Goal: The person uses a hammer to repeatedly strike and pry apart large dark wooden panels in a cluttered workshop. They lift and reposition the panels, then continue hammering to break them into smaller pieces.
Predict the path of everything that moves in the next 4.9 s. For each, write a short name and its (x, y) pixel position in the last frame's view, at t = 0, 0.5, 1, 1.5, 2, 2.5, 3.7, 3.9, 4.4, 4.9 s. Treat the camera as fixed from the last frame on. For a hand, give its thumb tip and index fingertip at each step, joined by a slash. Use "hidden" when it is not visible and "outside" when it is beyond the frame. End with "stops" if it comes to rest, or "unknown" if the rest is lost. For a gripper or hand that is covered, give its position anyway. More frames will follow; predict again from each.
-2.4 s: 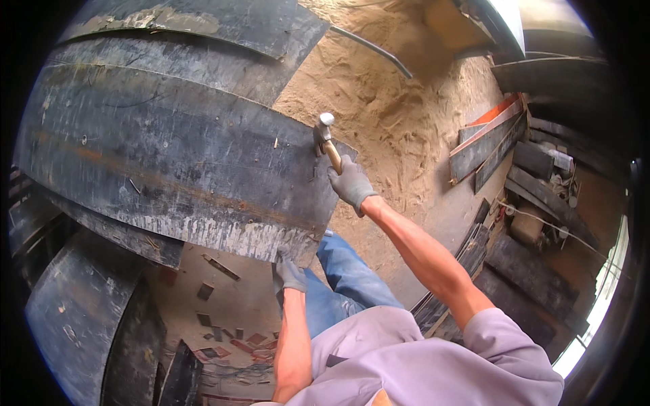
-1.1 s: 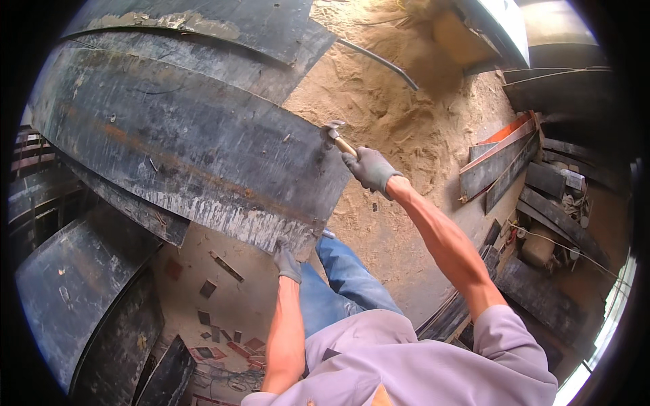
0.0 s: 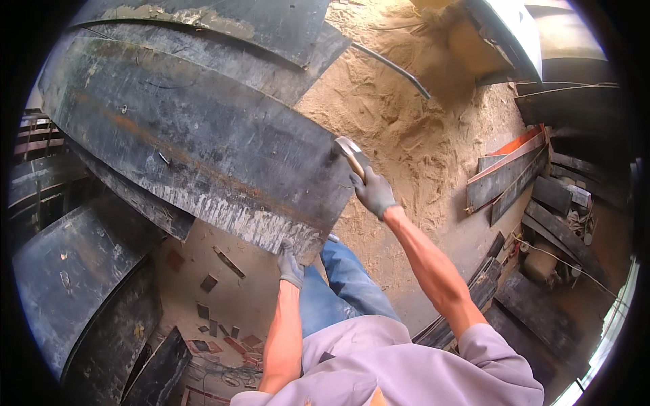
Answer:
claw hammer with wooden handle: (354, 162) (389, 167) (352, 128) (364, 116) (394, 219) (414, 215) (237, 166) (199, 164) (199, 162) (188, 180)
dark wooden panel with rust streak: (188, 142) (198, 142) (198, 133) (197, 128) (203, 137) (234, 144) (168, 122) (163, 122) (155, 120) (151, 121)
left hand: (284, 239)/(292, 234) (286, 247)/(295, 247) (279, 271)/(278, 256) (280, 264)/(279, 251) (315, 241)/(316, 232) (291, 223)/(300, 225) (157, 165)/(165, 158) (153, 166)/(161, 161) (92, 154)/(105, 148) (95, 150)/(103, 143)
right hand: (355, 179)/(365, 178) (374, 179)/(378, 179) (354, 159)/(348, 156) (354, 158)/(347, 155) (396, 214)/(381, 197) (407, 215)/(406, 216) (229, 175)/(234, 178) (191, 168)/(197, 172) (191, 163)/(198, 164) (178, 184)/(186, 186)

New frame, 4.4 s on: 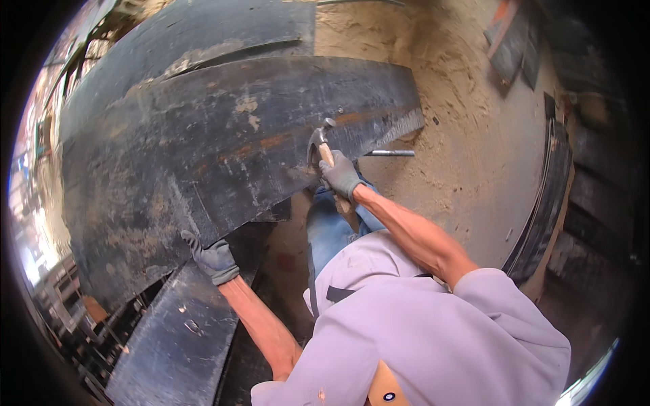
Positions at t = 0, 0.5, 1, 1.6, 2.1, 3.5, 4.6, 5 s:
claw hammer with wooden handle: (327, 155) (323, 181) (321, 196) (346, 192) (349, 181) (333, 201) (334, 188) (345, 174)
dark wooden panel with rust streak: (239, 147) (237, 150) (225, 148) (237, 141) (240, 146) (246, 142) (242, 141) (240, 138)
right hand: (321, 162)/(326, 159) (317, 192)/(323, 189) (309, 201)/(318, 201) (339, 196)/(334, 204) (347, 182)/(339, 195) (327, 212)/(336, 201) (328, 193)/(330, 203) (338, 185)/(336, 191)

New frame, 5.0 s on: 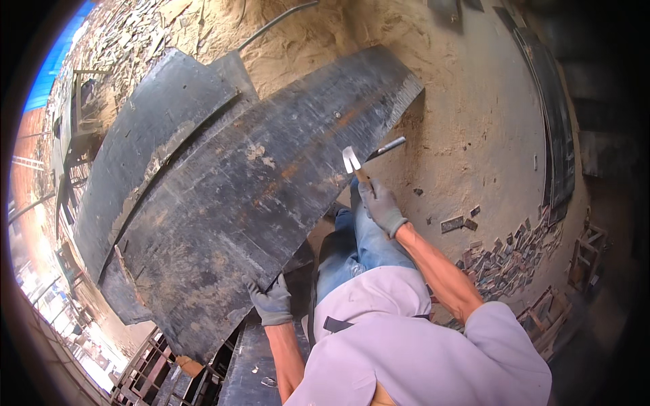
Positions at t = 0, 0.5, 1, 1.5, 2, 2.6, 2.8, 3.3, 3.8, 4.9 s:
claw hammer with wooden handle: (361, 176) (323, 106) (309, 113) (298, 98) (325, 97) (313, 110) (316, 111) (320, 106) (251, 98) (123, 235)
dark wooden panel with rust streak: (259, 188) (274, 184) (276, 199) (262, 200) (270, 191) (270, 194) (270, 192) (270, 187) (246, 193) (170, 232)
left hand: (246, 278)/(252, 266) (243, 289)/(251, 278) (255, 295)/(260, 278) (246, 293)/(248, 278) (245, 289)/(246, 281) (233, 298)/(243, 287) (238, 292)/(243, 282) (244, 296)/(248, 276) (248, 272)/(264, 266) (101, 249)/(122, 234)
right hand: (360, 187)/(361, 194) (307, 105)/(314, 108) (299, 104)/(301, 108) (292, 88)/(290, 95) (311, 99)/(315, 105) (297, 111)/(303, 118) (300, 114)/(306, 121) (306, 114)/(315, 118) (248, 108)/(253, 127) (117, 253)/(126, 249)

